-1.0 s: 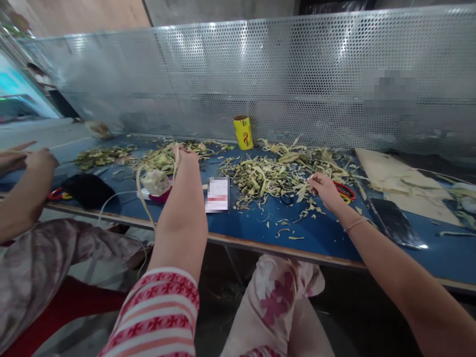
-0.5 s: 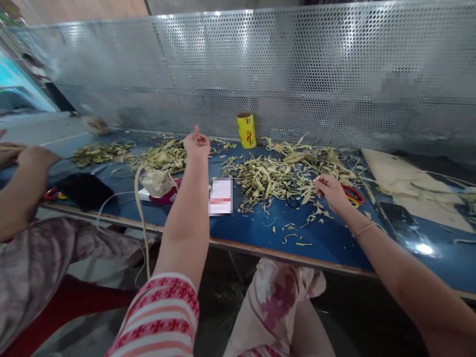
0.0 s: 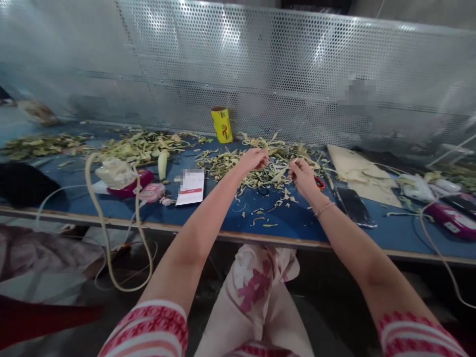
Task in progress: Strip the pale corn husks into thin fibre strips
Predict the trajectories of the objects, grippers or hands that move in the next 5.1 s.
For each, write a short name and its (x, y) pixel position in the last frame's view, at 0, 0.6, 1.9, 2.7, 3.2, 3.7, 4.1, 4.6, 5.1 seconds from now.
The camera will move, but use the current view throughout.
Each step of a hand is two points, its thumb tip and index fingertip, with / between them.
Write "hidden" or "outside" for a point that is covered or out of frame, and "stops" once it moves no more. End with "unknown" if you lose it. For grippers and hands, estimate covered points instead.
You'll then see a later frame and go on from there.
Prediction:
thin pale corn husk strip: (289, 171) (277, 169) (273, 161) (278, 167) (277, 165) (280, 164) (276, 164) stops
right hand: (288, 161)/(293, 165) (280, 164)/(284, 166) (277, 156)/(279, 158) (283, 158)/(283, 160) (278, 164)/(281, 159) (281, 163)/(284, 156) (277, 164)/(279, 164) (280, 160)/(281, 162) (270, 170)/(281, 159)

